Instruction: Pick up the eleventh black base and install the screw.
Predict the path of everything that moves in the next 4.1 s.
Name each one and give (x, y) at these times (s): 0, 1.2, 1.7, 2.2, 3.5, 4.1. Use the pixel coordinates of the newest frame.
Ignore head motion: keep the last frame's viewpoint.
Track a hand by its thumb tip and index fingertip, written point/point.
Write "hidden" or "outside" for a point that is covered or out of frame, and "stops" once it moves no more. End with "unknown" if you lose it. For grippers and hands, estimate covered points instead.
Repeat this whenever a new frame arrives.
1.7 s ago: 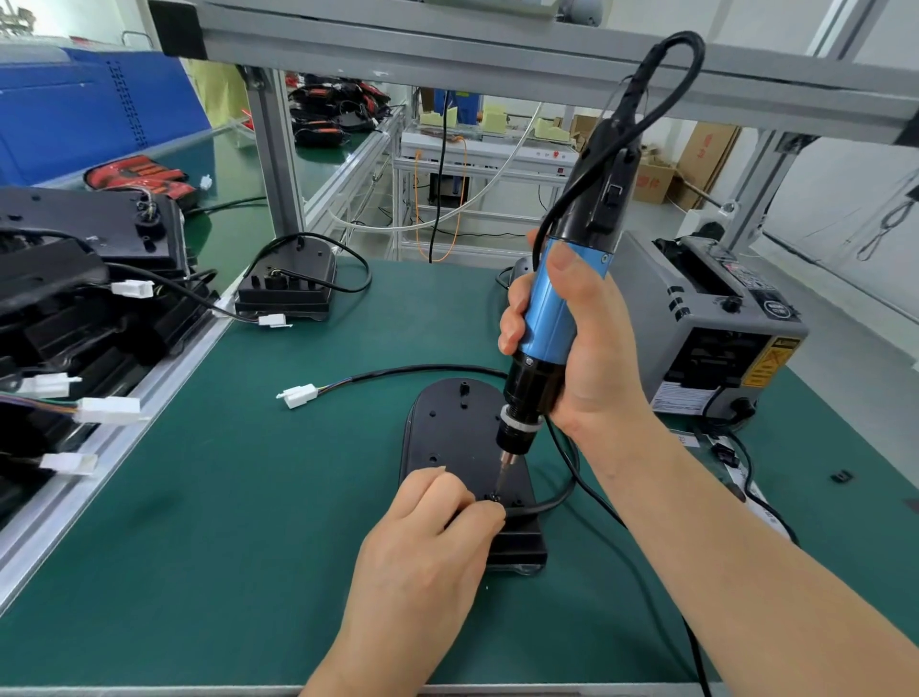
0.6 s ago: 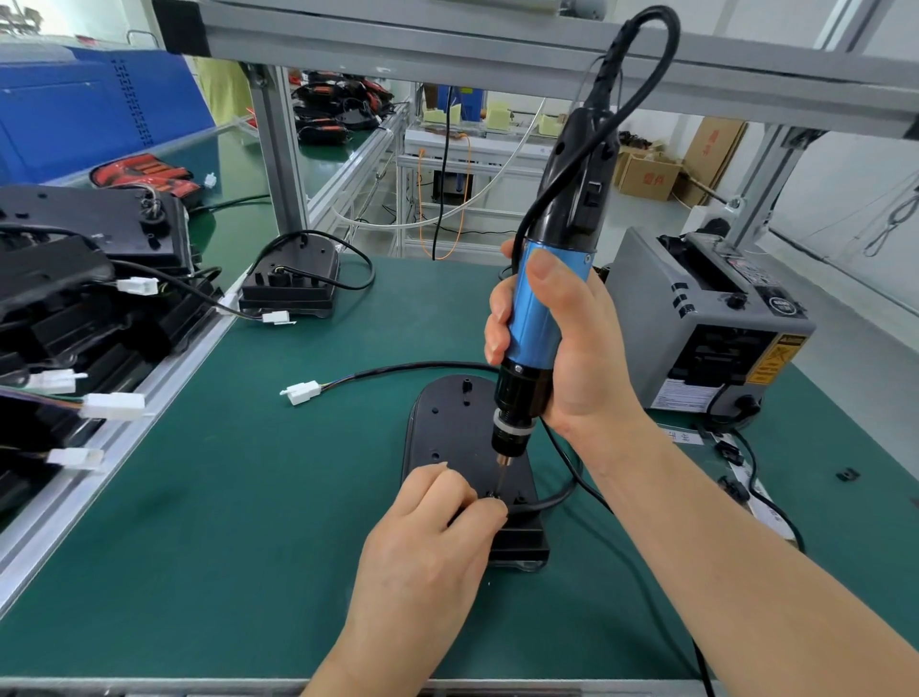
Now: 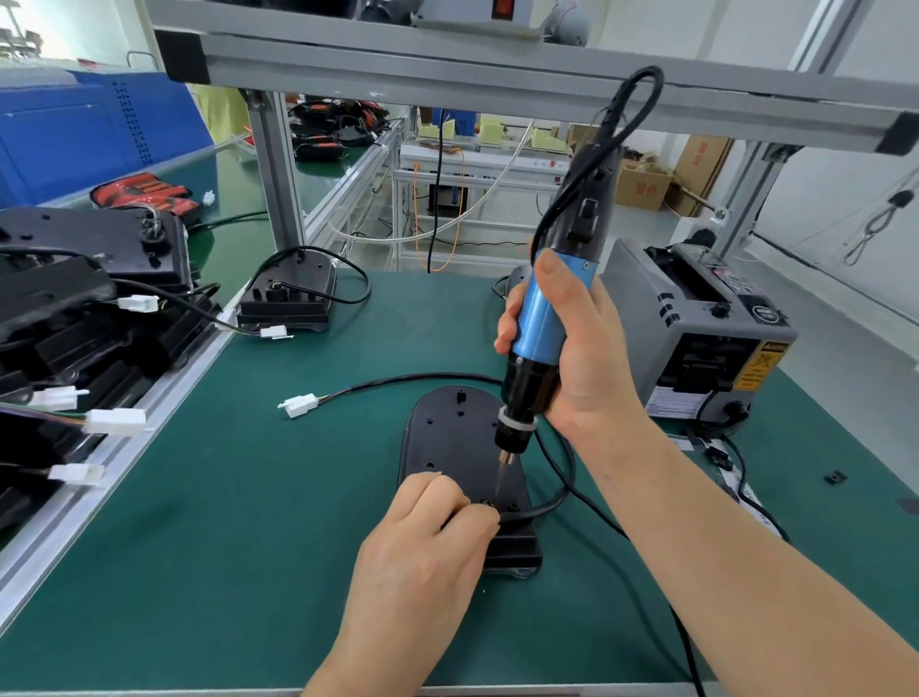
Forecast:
blue and black electric screwdriver: (554, 305) (804, 467) (776, 462) (785, 468) (812, 459) (812, 459)
small piece of black tape: hidden hidden hidden hidden (713, 360) (651, 379)
left hand: (478, 521)/(483, 526) (488, 515)/(488, 523) (491, 511)/(489, 519) (494, 517)/(497, 519) (496, 515)/(497, 518) (501, 515)/(497, 525)
right hand: (530, 258)/(530, 274) (762, 422)/(803, 450) (779, 420)/(813, 431) (779, 429)/(806, 442) (712, 360)/(721, 367) (653, 377)/(655, 387)

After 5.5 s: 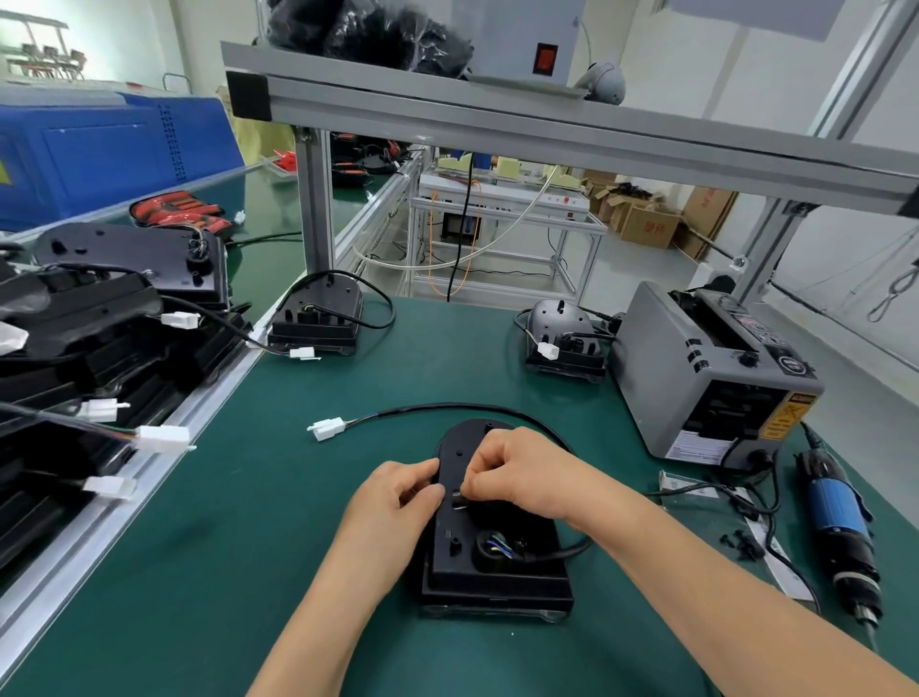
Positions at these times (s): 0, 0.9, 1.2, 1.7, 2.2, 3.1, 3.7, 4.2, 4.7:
black base with cable: (491, 520) (492, 521) (493, 521) (492, 520) (492, 519) (491, 518) (491, 520) (495, 519) (503, 505)
left hand: (435, 476)/(443, 447) (437, 478)/(443, 449) (454, 491)/(458, 457) (453, 490)/(455, 457) (453, 489)/(445, 461) (462, 474)/(440, 442) (379, 419)/(381, 405) (405, 507)/(411, 529) (428, 542)/(418, 534)
right hand: (458, 488)/(468, 494) (460, 485)/(474, 498) (462, 486)/(475, 498) (458, 485)/(468, 489) (499, 487)/(456, 488) (523, 474)/(491, 473) (555, 517)/(554, 527) (545, 520)/(544, 549) (541, 498)/(541, 492)

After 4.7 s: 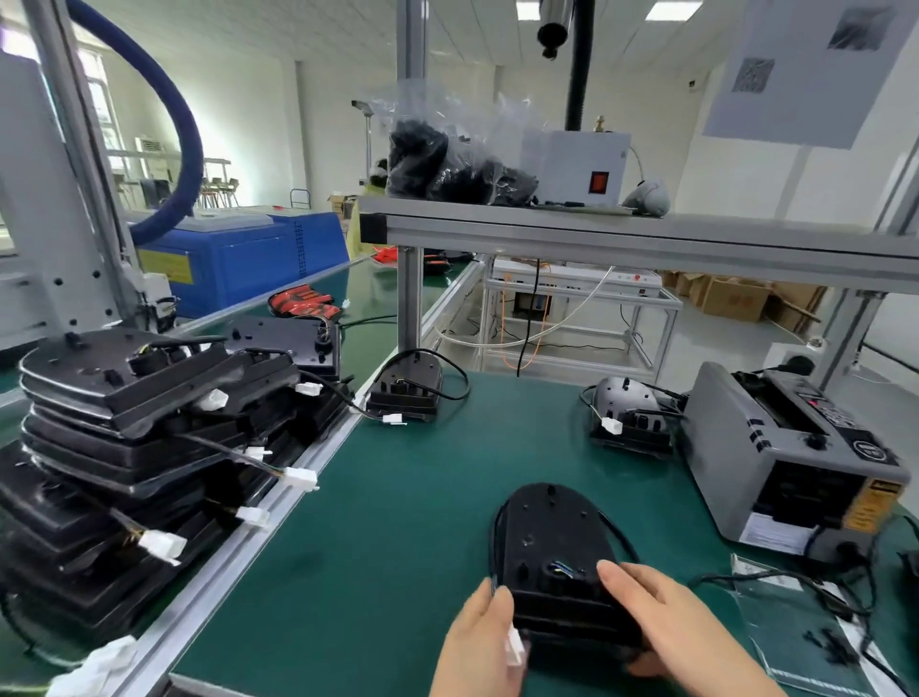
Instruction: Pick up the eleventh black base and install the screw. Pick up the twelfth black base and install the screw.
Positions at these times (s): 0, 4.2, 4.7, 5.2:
black base with cable: (563, 563) (278, 320) stops
black base with cable: (405, 388) (405, 388) (439, 406) (481, 429)

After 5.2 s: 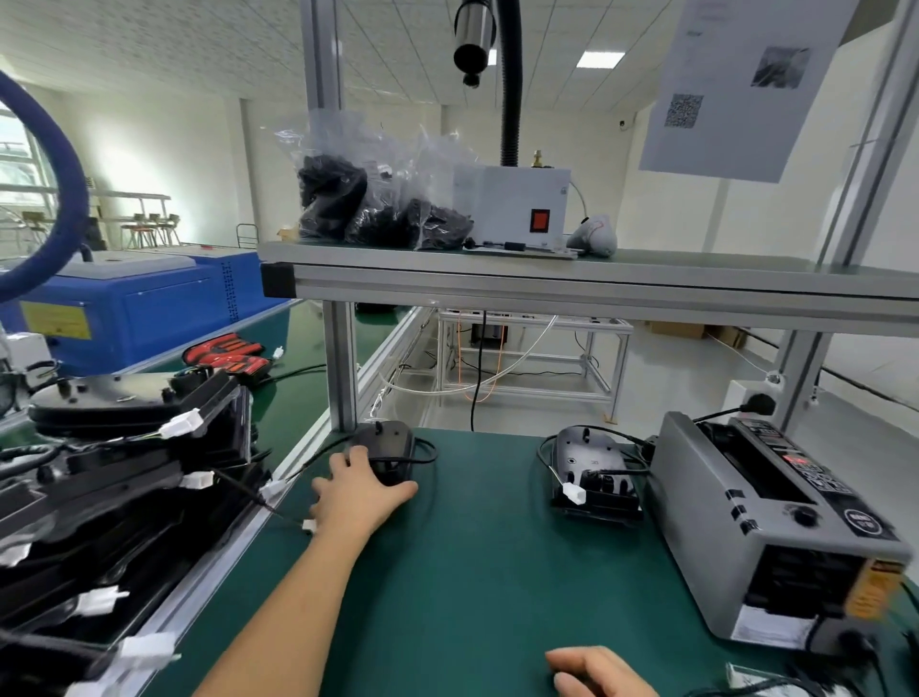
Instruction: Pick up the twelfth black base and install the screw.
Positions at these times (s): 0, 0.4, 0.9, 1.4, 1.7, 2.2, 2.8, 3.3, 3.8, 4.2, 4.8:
black base with cable: (423, 517) (471, 553) (504, 677) outside outside outside outside outside outside outside outside

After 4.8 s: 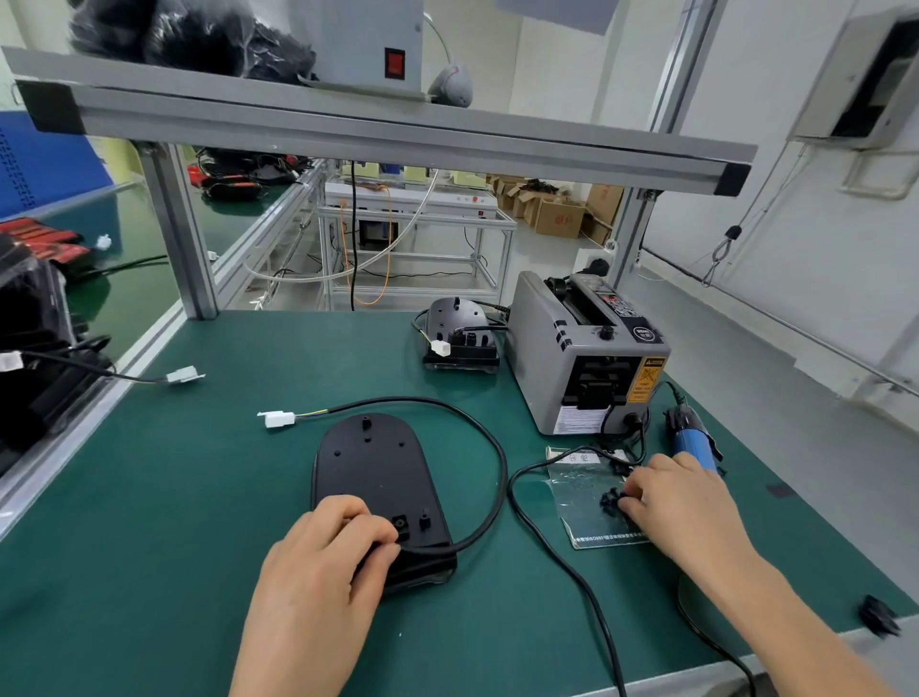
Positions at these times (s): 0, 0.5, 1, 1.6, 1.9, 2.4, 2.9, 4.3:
small black cable clamp: (625, 496) (460, 495) (421, 499) (416, 525) (426, 536) (399, 526) (396, 522) (406, 533)
left hand: (388, 565)/(392, 557) (404, 536)/(397, 544) (416, 509)/(415, 505) (409, 518)/(404, 530) (385, 524)/(385, 508) (389, 525)/(388, 528) (386, 529)/(390, 531) (400, 522)/(401, 546)
right hand: (616, 484)/(616, 479) (467, 486)/(456, 496) (422, 514)/(417, 499) (415, 537)/(412, 545) (416, 542)/(427, 558) (396, 533)/(418, 548) (388, 533)/(416, 507) (467, 495)/(471, 496)

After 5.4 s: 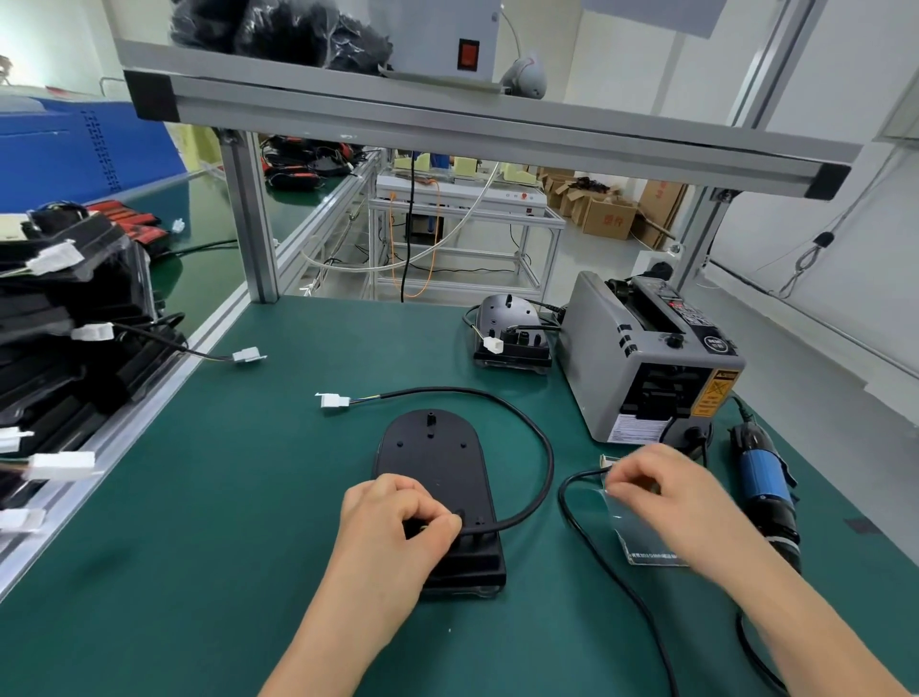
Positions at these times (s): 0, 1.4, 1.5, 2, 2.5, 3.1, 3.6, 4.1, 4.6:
small black screw: (606, 486) (458, 513) (460, 511) (457, 519) (456, 521) (452, 525) (452, 514) stops
left hand: (451, 515)/(455, 542) (443, 522)/(452, 527) (427, 519)/(435, 516) (427, 532)/(442, 541) (426, 531)/(442, 534) (425, 533)/(438, 546) (463, 553)/(456, 544) (459, 533)/(451, 539) (418, 555)/(438, 544)
right hand: (607, 480)/(607, 489) (455, 510)/(458, 519) (457, 511)/(458, 520) (452, 519)/(461, 520) (444, 519)/(455, 519) (440, 520)/(451, 508) (451, 519)/(451, 510) (450, 518)/(450, 510) (444, 513)/(450, 509)

